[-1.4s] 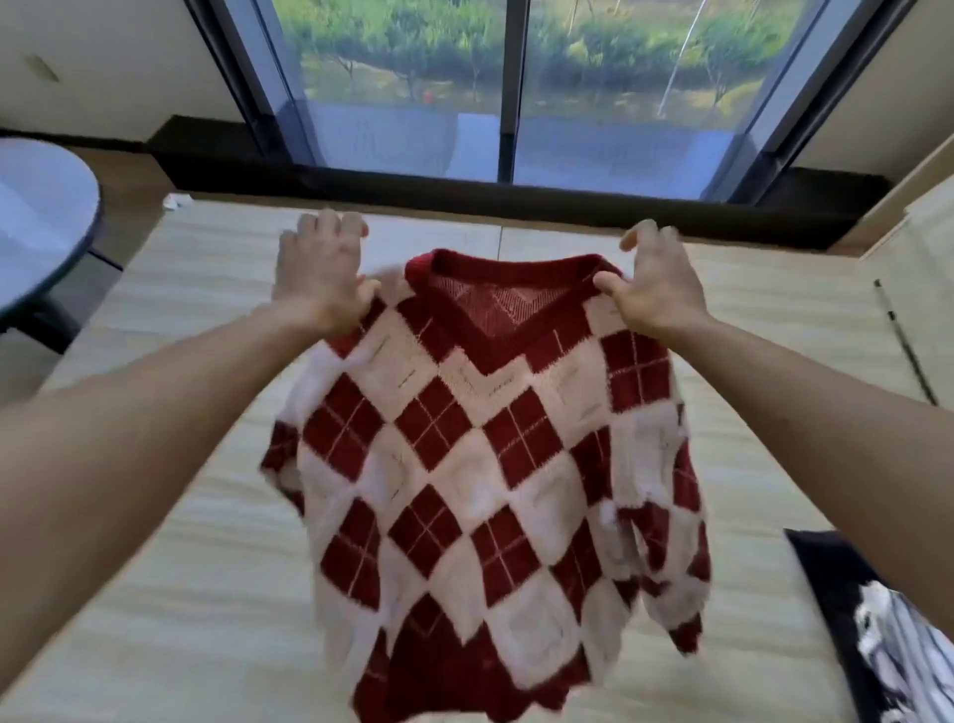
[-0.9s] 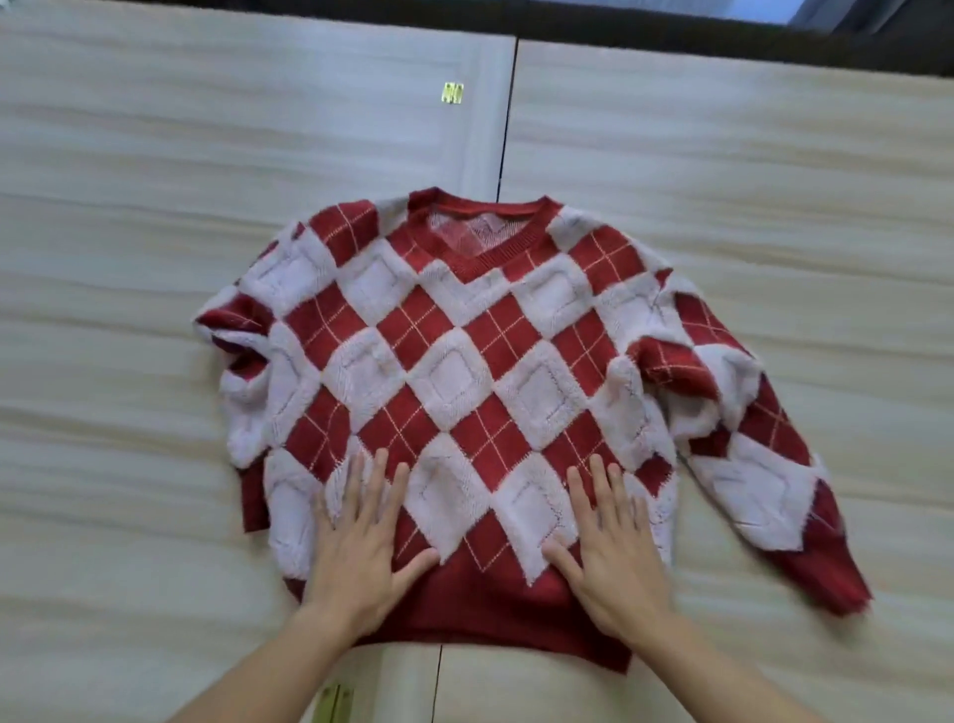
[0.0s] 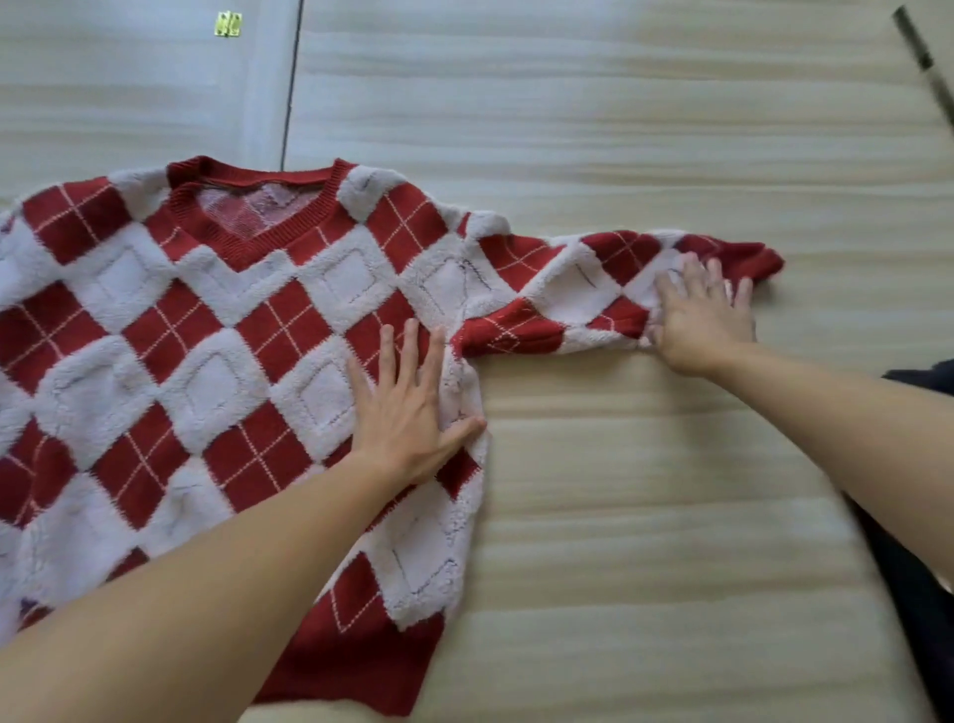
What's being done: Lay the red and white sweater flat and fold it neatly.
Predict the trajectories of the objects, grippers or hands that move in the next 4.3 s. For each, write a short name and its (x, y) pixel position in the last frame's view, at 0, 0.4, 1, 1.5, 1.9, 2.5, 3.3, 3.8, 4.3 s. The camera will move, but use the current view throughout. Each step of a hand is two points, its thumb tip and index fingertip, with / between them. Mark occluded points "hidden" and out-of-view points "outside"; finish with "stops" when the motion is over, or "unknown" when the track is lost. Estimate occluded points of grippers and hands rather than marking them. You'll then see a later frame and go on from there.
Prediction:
red and white argyle sweater: (246, 417) (276, 394) (233, 404) (262, 427) (385, 418) (411, 434) (379, 423) (371, 435) (339, 408)
left hand: (488, 413)/(435, 329) (535, 329)/(506, 280) (522, 334)/(478, 288) (298, 434)/(259, 368) (477, 479)/(438, 402) (194, 372)/(148, 319) outside unknown
right hand: (648, 328)/(669, 273) (717, 323)/(787, 320) (494, 101)/(535, 30) (308, 312)/(316, 262) (458, 334)/(465, 291) (295, 353)/(294, 302) (275, 341)/(272, 282) (173, 340)/(188, 276) (360, 36)/(273, 114)

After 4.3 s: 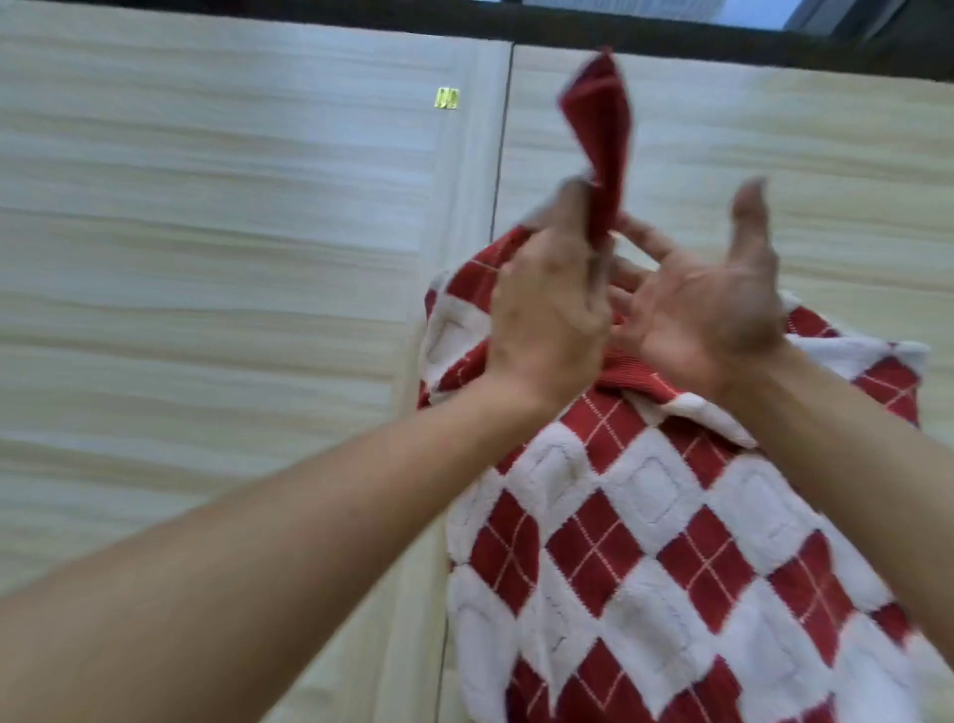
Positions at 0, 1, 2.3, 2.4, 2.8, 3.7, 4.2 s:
red and white argyle sweater: (663, 499) (654, 507) (710, 692) (712, 692) (705, 685) outside outside
left hand: (592, 235)/(594, 207) (622, 356)/(572, 264) (588, 621)/(563, 525) (573, 612)/(530, 509) (578, 633)/(509, 596) outside outside
right hand: (741, 185)/(597, 222) (730, 395)/(780, 293) (766, 659)/(771, 568) (802, 662)/(823, 574) (888, 697)/(935, 677) outside outside

